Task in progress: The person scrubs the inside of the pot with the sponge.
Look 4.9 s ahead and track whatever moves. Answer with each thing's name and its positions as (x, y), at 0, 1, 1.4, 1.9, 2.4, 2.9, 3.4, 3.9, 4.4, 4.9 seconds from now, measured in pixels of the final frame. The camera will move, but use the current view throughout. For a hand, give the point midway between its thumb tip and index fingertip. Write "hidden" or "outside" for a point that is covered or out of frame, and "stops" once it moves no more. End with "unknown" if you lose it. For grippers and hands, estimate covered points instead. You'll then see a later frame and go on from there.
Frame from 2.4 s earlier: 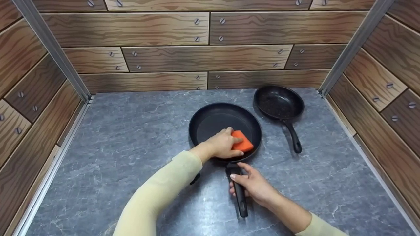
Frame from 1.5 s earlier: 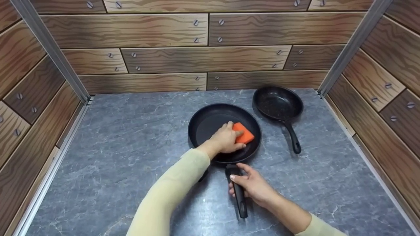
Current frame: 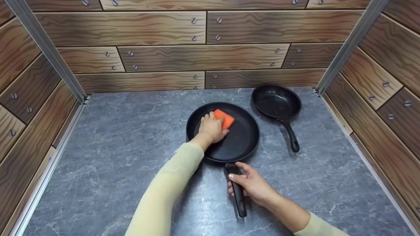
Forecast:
orange sponge: (223, 119) (211, 126) (210, 131) (210, 138) (212, 141) (216, 143) (225, 146) (232, 143) (224, 132) (215, 129)
left hand: (231, 128) (216, 136) (216, 140) (216, 146) (218, 148) (222, 151) (231, 154) (238, 151) (232, 141) (223, 138)

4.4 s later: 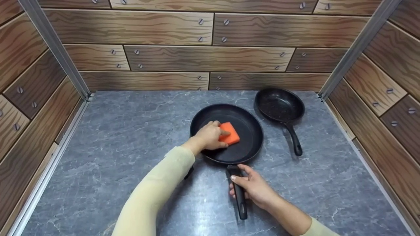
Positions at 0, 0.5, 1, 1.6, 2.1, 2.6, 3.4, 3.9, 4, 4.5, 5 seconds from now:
orange sponge: (228, 134) (219, 131) (215, 134) (213, 133) (185, 137) (155, 149) (137, 156) stops
left hand: (235, 142) (226, 139) (222, 142) (218, 140) (193, 144) (165, 154) (149, 159) (159, 155) (167, 154) (202, 154) (215, 151)
right hand: (239, 171) (239, 171) (239, 171) (239, 171) (239, 171) (239, 171) (239, 171) (241, 171) (241, 171) (255, 164) (258, 153)

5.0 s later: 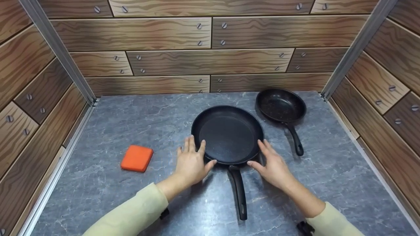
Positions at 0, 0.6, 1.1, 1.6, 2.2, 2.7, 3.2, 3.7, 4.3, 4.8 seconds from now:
large black frying pan: (228, 135) (227, 135) (227, 135) (227, 135) (214, 127) (200, 122) (191, 119) (184, 117) (179, 116) (178, 116)
left hand: (216, 153) (216, 153) (215, 154) (214, 154) (202, 146) (189, 140) (181, 136) (173, 134) (168, 133) (167, 134)
right hand: (259, 153) (257, 154) (257, 155) (256, 154) (242, 145) (229, 138) (220, 133) (212, 132) (208, 132) (207, 133)

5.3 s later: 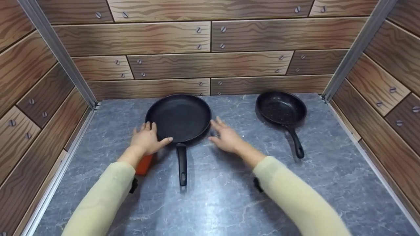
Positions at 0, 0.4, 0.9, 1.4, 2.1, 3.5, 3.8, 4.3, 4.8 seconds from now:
small speckled black frying pan: (282, 109) (282, 109) (282, 109) (282, 109) (281, 108) (276, 109) (275, 111) (271, 113) (261, 118)
left hand: (171, 133) (208, 119) (254, 119) (269, 125) (276, 130) (275, 133) (272, 132) (267, 135) (258, 142)
right hand: (217, 131) (259, 119) (293, 117) (302, 123) (302, 129) (296, 133) (293, 133) (289, 136) (281, 141)

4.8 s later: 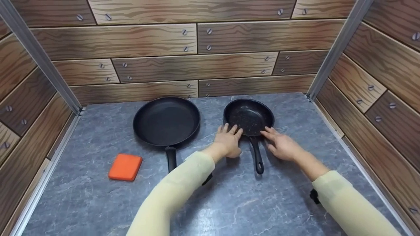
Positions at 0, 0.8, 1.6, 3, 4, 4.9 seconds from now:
small speckled black frying pan: (249, 118) (234, 126) (226, 136) (223, 147) stops
left hand: (247, 142) (234, 153) (226, 165) (223, 180) (219, 174) (163, 150)
right hand: (269, 140) (255, 150) (248, 162) unknown

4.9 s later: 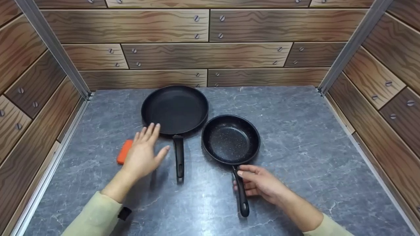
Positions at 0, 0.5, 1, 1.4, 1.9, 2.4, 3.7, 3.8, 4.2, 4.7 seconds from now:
orange sponge: (129, 152) (129, 152) (136, 151) (135, 151) (157, 130) (206, 133) (220, 152) (221, 152) stops
left hand: (172, 138) (148, 141) (144, 150) (145, 154) (165, 136) (210, 138) (224, 156) (225, 157) stops

